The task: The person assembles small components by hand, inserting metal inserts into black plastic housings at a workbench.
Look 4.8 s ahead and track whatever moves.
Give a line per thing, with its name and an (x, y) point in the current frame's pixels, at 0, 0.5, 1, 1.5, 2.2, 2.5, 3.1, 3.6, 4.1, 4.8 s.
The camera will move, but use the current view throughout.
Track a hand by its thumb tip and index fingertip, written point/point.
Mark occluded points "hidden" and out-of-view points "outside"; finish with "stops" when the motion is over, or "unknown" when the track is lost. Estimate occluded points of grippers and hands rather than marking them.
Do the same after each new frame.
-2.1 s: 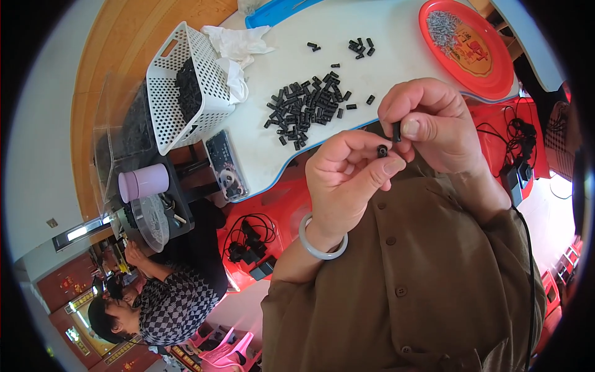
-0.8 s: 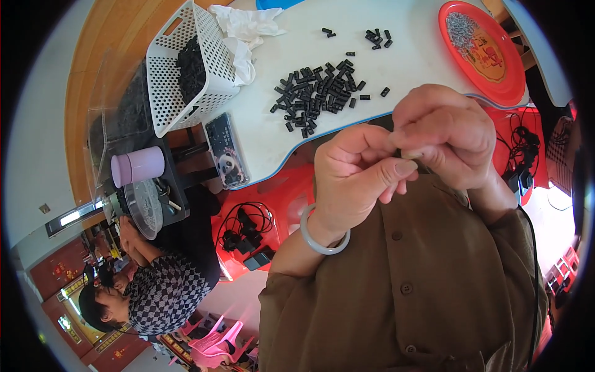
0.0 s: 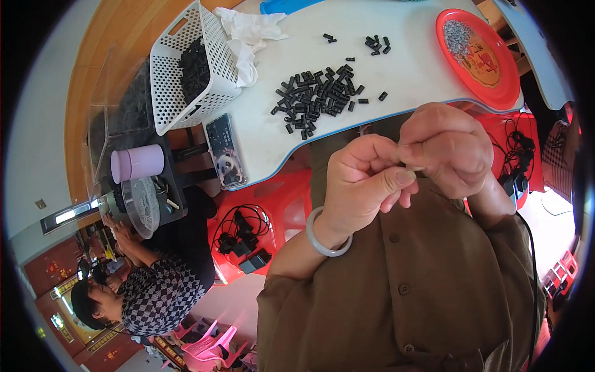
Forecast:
black plastic housing: (399, 156) (403, 159) (398, 163) (384, 162) (386, 159) (380, 162) (381, 163) hidden hidden hidden
black plastic plunger cap: hidden (403, 149) (400, 157) (380, 155) (391, 149) (386, 149) hidden hidden hidden hidden
left hand: (405, 171)/(401, 161) (404, 174)/(394, 163) (398, 172)/(393, 158) (387, 178)/(380, 163) (391, 167)/(381, 145) (391, 162)/(381, 158) (388, 169)/(383, 158) (388, 165)/(384, 157) (236, 90)/(234, 90) (318, 109)/(307, 95)
right hand: (407, 164)/(407, 160) (430, 141)/(405, 124) (410, 160)/(405, 151) (438, 125)/(402, 148) (381, 129)/(382, 161) (380, 124)/(389, 158) (381, 150)/(386, 166) (379, 153)/(386, 165) (377, 119)/(377, 142) outside/(366, 364)

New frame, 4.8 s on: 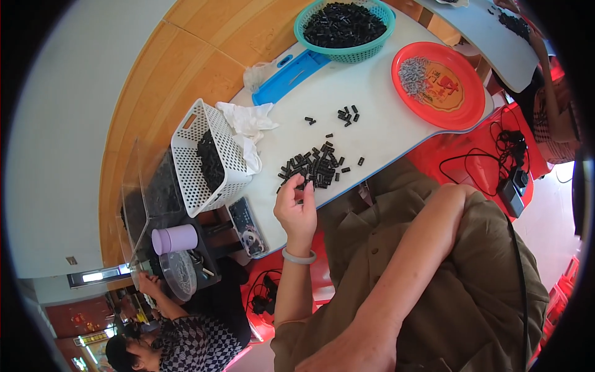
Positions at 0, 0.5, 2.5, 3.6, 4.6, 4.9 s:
left hand: (309, 186)/(299, 178) (316, 193)/(314, 189) (333, 185)/(331, 183) (361, 167)/(355, 160) (367, 172)/(362, 170) (368, 173)/(361, 170)
right hand: outside/(339, 364) outside outside outside stops

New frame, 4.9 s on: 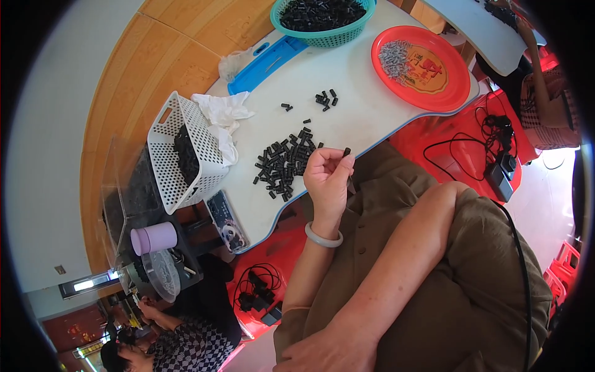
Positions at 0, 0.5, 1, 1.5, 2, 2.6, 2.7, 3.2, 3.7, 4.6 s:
black plastic housing: (347, 152) (338, 159) (341, 184) (341, 185) (343, 184) (345, 184) (335, 188) (332, 185) (297, 183) (297, 181)
left hand: (349, 158)/(341, 155) (340, 170)/(333, 142) (350, 201)/(340, 168) (347, 187)/(340, 179) (347, 174)/(357, 166) (346, 189)/(348, 176) (339, 196)/(336, 178) (334, 191)/(331, 178) (300, 188)/(296, 178) (299, 184)/(296, 176)
right hand: outside outside outside outside outside outside/(340, 370) (348, 304)/(332, 283) (419, 59)/(408, 45) (415, 61)/(408, 57) (418, 75)/(416, 68)

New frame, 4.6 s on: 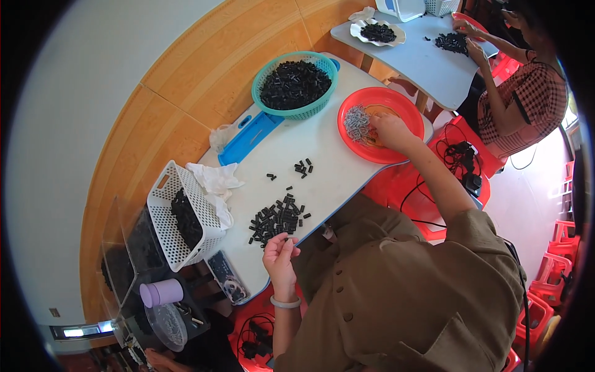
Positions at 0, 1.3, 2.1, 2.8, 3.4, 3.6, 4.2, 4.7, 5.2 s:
black plastic housing: (286, 240) (303, 239) (308, 234) (312, 230) (302, 247) (307, 255) (310, 261) (309, 250) (305, 250)
small metal spring: hidden (306, 232) hidden hidden (317, 233) (314, 249) (311, 249) (309, 249) (305, 250)
left hand: (288, 242)/(285, 236) (311, 237)/(300, 234) (292, 243)/(297, 240) (303, 231)/(310, 228) (293, 255)/(311, 239) (298, 267)/(313, 247) (311, 265)/(310, 252) (312, 254)/(312, 247) (310, 254)/(306, 249)
right hand: (378, 133)/(376, 127) (310, 227)/(302, 224) (357, 148)/(354, 146) (316, 235)/(310, 225) (319, 229)/(314, 230) (318, 245)/(310, 245) (313, 259)/(303, 259) (312, 240)/(302, 234) (312, 178)/(307, 178)

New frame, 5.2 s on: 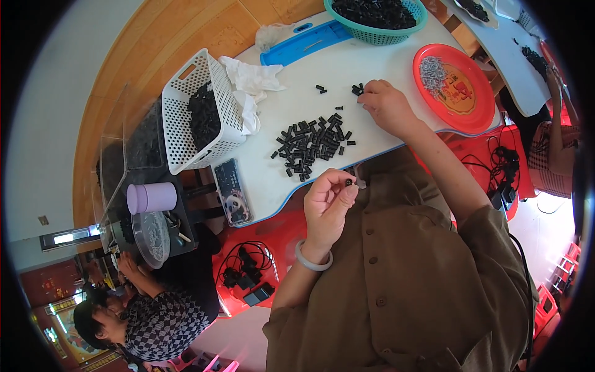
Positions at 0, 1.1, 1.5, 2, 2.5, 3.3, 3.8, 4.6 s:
black plastic housing: (349, 182) (361, 187) (372, 208) (369, 210) (363, 211) (356, 205) (359, 208) hidden
small metal spring: (349, 182) (361, 187) (373, 206) hidden hidden hidden hidden hidden
black plastic plunger cap: hidden (370, 159) (379, 191) (365, 206) (358, 209) (354, 198) hidden hidden
left hand: (353, 188)/(350, 181) (368, 198)/(363, 185) (377, 221)/(372, 204) (372, 225)/(369, 213) (369, 223)/(357, 216) (362, 220)/(351, 213) (369, 219)/(364, 205) (363, 195)/(362, 190)
right hand: (369, 105)/(364, 102) (375, 158)/(362, 156) (391, 195)/(379, 179) (381, 203)/(373, 197) (369, 202)/(364, 201) (377, 189)/(359, 184) (354, 205)/(366, 220) (355, 197)/(362, 201)

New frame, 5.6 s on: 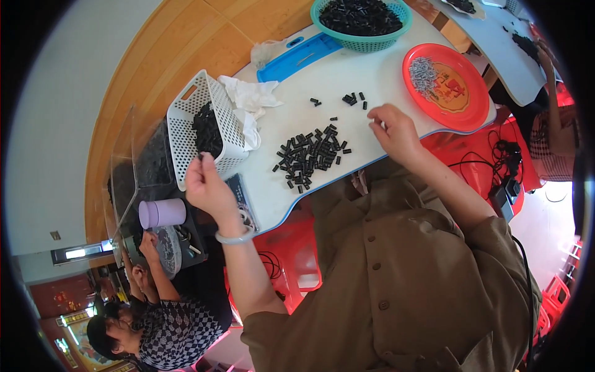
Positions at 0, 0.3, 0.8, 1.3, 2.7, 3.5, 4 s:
black plastic cylinder: (364, 105) (364, 107) (361, 132) (353, 172) (355, 172) (357, 178) (356, 180)
left hand: (206, 157)/(206, 155) (205, 150)/(197, 149) (321, 169)/(315, 161) (362, 180)/(352, 164) (348, 175)/(349, 169) (357, 182)/(359, 177) (359, 183)/(359, 179)
right hand: (374, 126)/(372, 120) (373, 114)/(366, 106) (374, 116)/(370, 111) (362, 173)/(359, 159) (361, 176)/(359, 170) (435, 99)/(435, 95) (431, 100)/(430, 97)

